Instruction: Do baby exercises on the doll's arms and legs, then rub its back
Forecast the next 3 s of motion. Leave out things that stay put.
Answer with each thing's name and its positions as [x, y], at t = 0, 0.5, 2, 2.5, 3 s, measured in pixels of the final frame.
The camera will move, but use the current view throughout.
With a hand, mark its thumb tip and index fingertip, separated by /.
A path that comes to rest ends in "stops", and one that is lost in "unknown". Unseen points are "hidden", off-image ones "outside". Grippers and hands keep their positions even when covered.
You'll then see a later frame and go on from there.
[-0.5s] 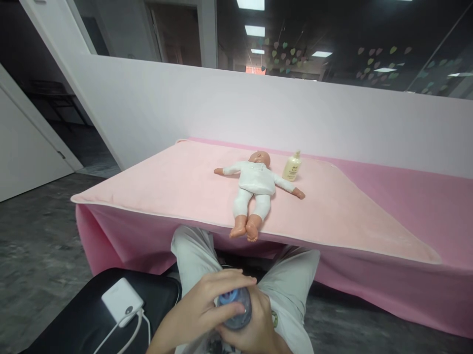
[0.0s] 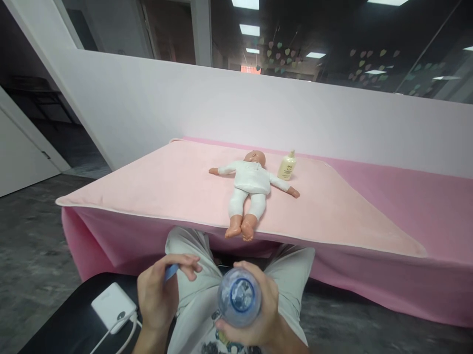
clear plastic water bottle: [239, 297] [265, 294] [301, 253] [297, 261] [245, 285]
blue bottle cap: [171, 271] [160, 274] hidden [155, 272] [175, 270]
left hand: [161, 263]/[190, 265] [149, 263]/[178, 266] unknown
right hand: [215, 326]/[244, 266] [238, 279]/[251, 253] [269, 218]/[296, 209] [273, 237]/[324, 242] [217, 319]/[244, 259]

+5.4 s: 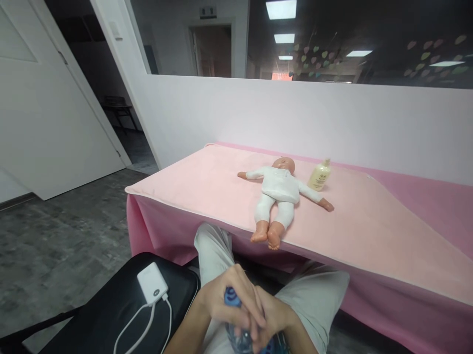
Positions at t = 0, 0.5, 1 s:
clear plastic water bottle: [242, 336] [169, 283] [122, 295]
blue bottle cap: [231, 295] [169, 254] [118, 270]
left hand: [250, 331]/[263, 333] [182, 243]/[186, 234] [116, 263]/[106, 261]

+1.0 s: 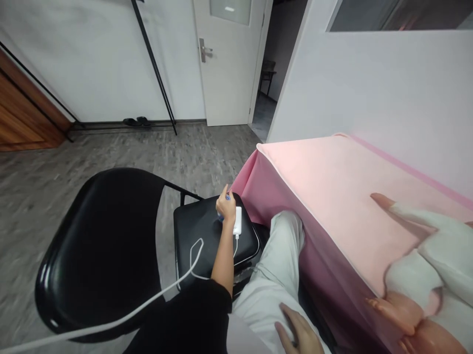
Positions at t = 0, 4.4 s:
clear plastic water bottle: [222, 213] [207, 207]
blue bottle cap: [228, 197] [219, 210]
right hand: [279, 323]/[277, 306] [290, 318]/[283, 303]

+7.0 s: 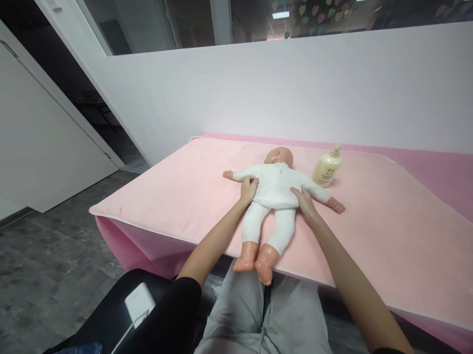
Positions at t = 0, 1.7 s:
right hand: [291, 187]/[291, 184] [294, 185]/[293, 194]

